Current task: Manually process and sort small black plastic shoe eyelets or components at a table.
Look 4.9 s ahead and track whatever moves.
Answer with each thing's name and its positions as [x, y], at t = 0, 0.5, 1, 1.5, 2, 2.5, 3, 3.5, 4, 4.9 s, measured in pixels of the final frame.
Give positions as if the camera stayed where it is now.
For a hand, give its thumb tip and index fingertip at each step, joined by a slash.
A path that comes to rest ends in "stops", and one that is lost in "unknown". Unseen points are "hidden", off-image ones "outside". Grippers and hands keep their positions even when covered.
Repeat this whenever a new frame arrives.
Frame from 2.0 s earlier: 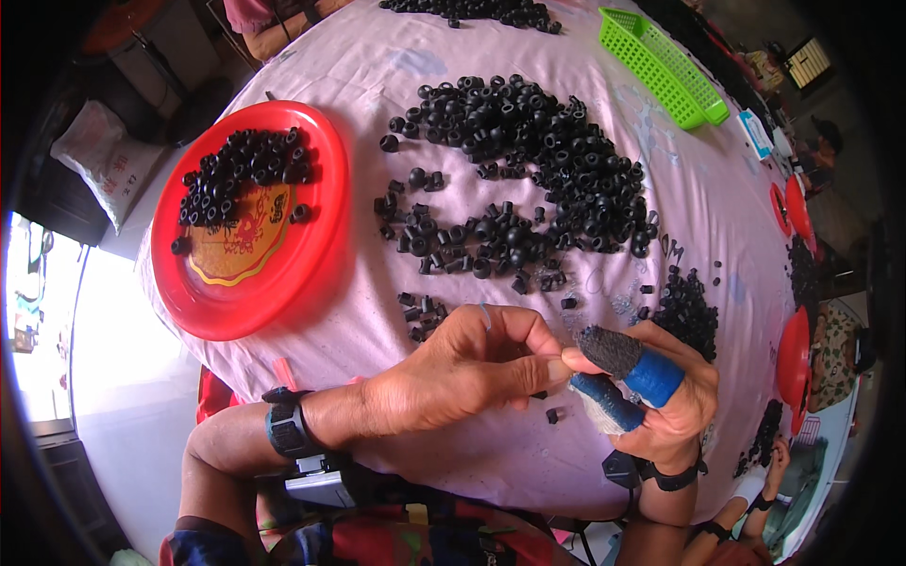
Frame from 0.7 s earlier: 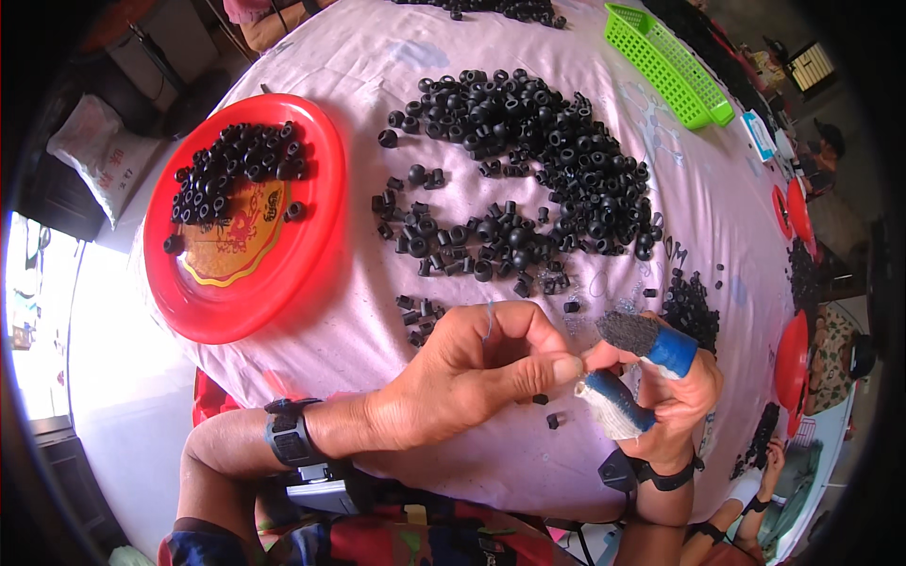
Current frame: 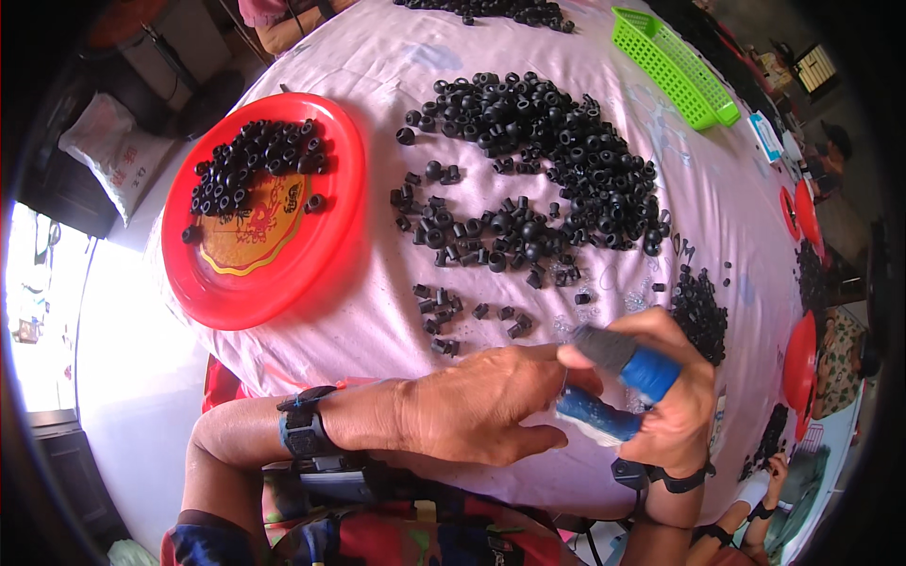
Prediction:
thin blue tape strip: [563, 385] [516, 310] hidden hidden hidden hidden hidden [537, 354] hidden hidden
left hand: [556, 437]/[579, 390] [498, 257]/[530, 268] [204, 212]/[396, 245] [185, 276]/[216, 290] [127, 310]/[166, 282] [448, 356]/[475, 307] [505, 302]/[522, 262] [498, 354]/[499, 344] [179, 318]/[160, 299] [570, 450]/[595, 379]
right hand: [581, 389]/[583, 346] [697, 309]/[702, 287] [777, 458]/[787, 446] [756, 508]/[762, 505] [677, 517]/[699, 498] [572, 305]/[569, 293] [600, 308]/[594, 274] [564, 347]/[563, 293] [554, 424]/[545, 355] [547, 403]/[549, 334]

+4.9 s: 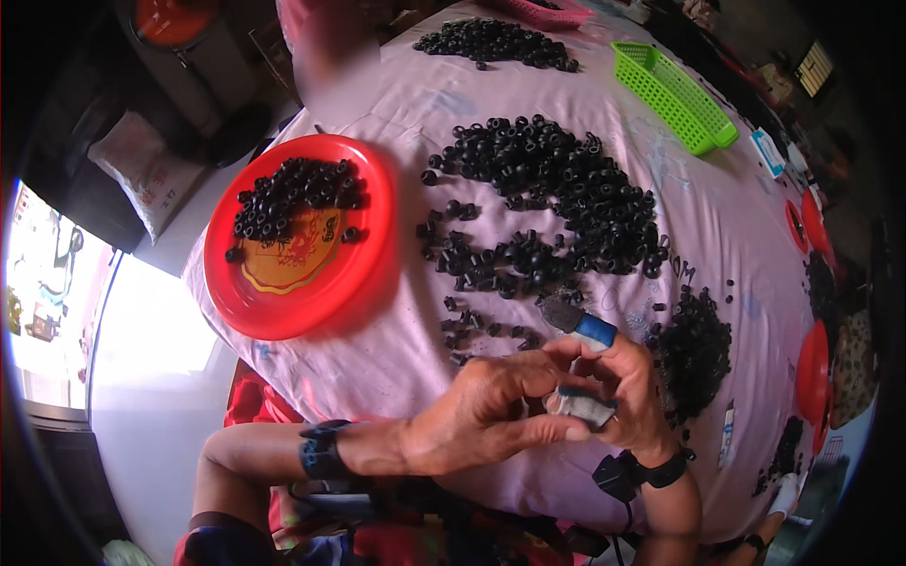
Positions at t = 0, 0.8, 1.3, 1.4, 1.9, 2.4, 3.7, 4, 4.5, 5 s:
left hand: [576, 447]/[598, 384] [503, 305]/[513, 278] [507, 322]/[522, 305] [510, 320]/[526, 303] [571, 341]/[563, 349] [553, 371]/[539, 375] [528, 318]/[554, 291] [570, 337]/[591, 312] [578, 329]/[588, 310] [574, 348]/[588, 306]
right hand: [556, 406]/[559, 348] [579, 344]/[583, 333] [558, 368]/[553, 344] [566, 362]/[565, 336] [575, 373]/[580, 329] [564, 400]/[564, 359] [595, 340]/[594, 319] [593, 344]/[595, 311] [593, 352]/[613, 305] [580, 364]/[586, 328]

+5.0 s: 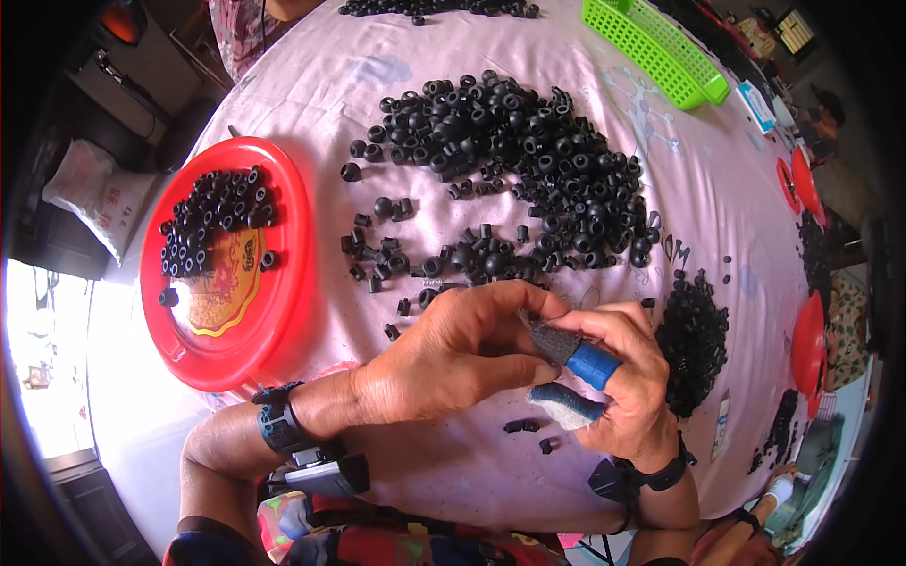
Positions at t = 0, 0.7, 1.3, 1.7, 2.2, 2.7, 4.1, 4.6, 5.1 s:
round black plastic cap: hidden hidden hidden hidden hidden hidden [543, 366] [541, 367] [489, 280]
left hand: [542, 373]/[558, 315] [540, 366]/[557, 316] [528, 334]/[536, 315] [523, 333]/[530, 319] [555, 379]/[562, 374] [556, 365]/[557, 370] [530, 360]/[548, 344] [529, 357]/[549, 345] [475, 273]/[504, 261]
right hand: [551, 386]/[557, 348] [544, 379]/[555, 347] [558, 369]/[571, 350] [567, 371]/[567, 352] [571, 389]/[569, 349] [557, 388]/[563, 349] [570, 377]/[571, 355] [560, 414]/[565, 362] [551, 379]/[553, 363]

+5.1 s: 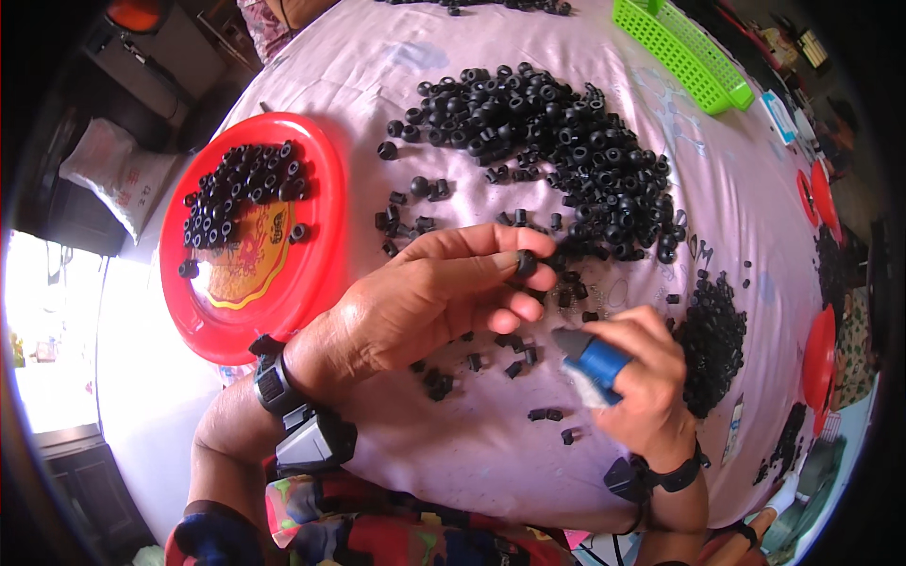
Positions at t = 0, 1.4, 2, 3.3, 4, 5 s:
round black plastic cap: [525, 263] hidden hidden hidden [568, 347] [568, 351]
left hand: [512, 255]/[540, 247] [576, 362]/[593, 357] [575, 356]/[586, 362] [574, 364]/[586, 360] [562, 350]/[586, 330] [561, 354]/[574, 339]
right hand: [578, 370]/[582, 353] [593, 395]/[588, 356] [594, 403]/[589, 342] [597, 390]/[595, 352] [598, 362]/[615, 337] [595, 368]/[611, 341]

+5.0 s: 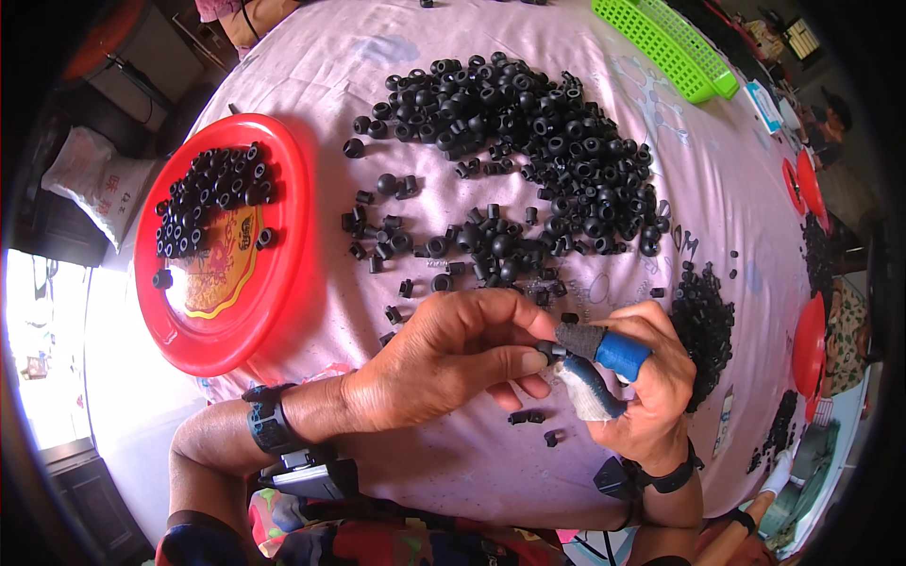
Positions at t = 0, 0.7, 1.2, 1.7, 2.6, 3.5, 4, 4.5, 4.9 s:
round black plastic cap: [545, 351] [547, 349] [551, 349] [552, 375] [550, 355] [548, 356] [546, 345] [554, 346] [569, 357]
left hand: [537, 355]/[550, 338] [539, 353]/[552, 337] [541, 353]/[554, 343] [540, 368]/[560, 364] [543, 361]/[554, 350] [539, 367]/[546, 354] [546, 359]/[550, 345] [552, 359]/[559, 353] [561, 363]/[572, 361]
right hand: [574, 368]/[589, 340] [579, 355]/[587, 337] [578, 365]/[599, 336] [562, 371]/[594, 351] [577, 367]/[598, 349] [576, 373]/[588, 346] [568, 360]/[586, 325] [557, 381]/[574, 328] [567, 385]/[569, 329]

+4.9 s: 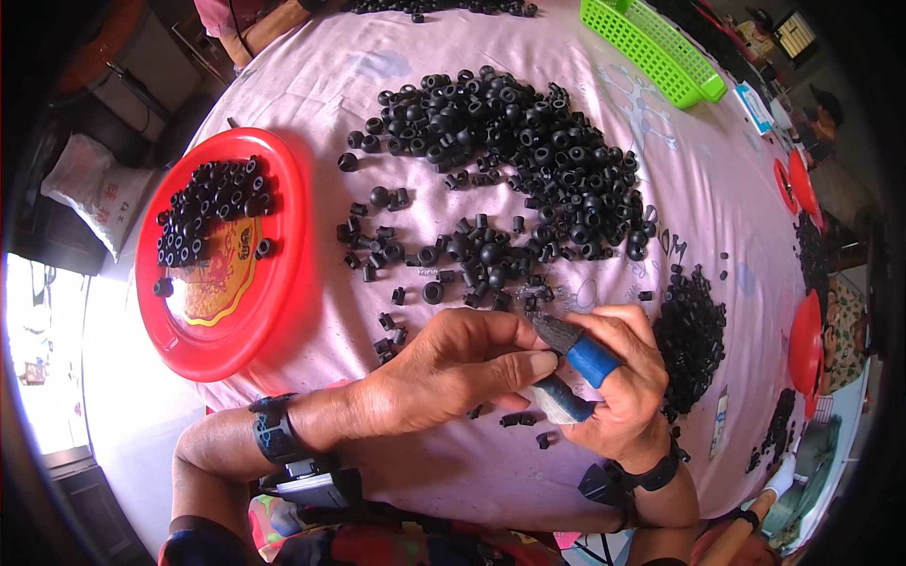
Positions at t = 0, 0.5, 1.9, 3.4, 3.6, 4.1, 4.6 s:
round black plastic cap: [558, 359] hidden [570, 358] [215, 287] stops
left hand: [550, 365]/[561, 363] [549, 370]/[564, 365] [548, 344]/[551, 356] [554, 370]/[551, 370] [551, 369]/[547, 376] [551, 373]/[547, 385] [553, 374]/[547, 386]
right hand: [557, 387]/[557, 332] [538, 392]/[544, 324] [566, 368]/[572, 343] [569, 402]/[570, 353] [566, 402]/[570, 355] [568, 406]/[572, 357] [564, 414]/[578, 360]

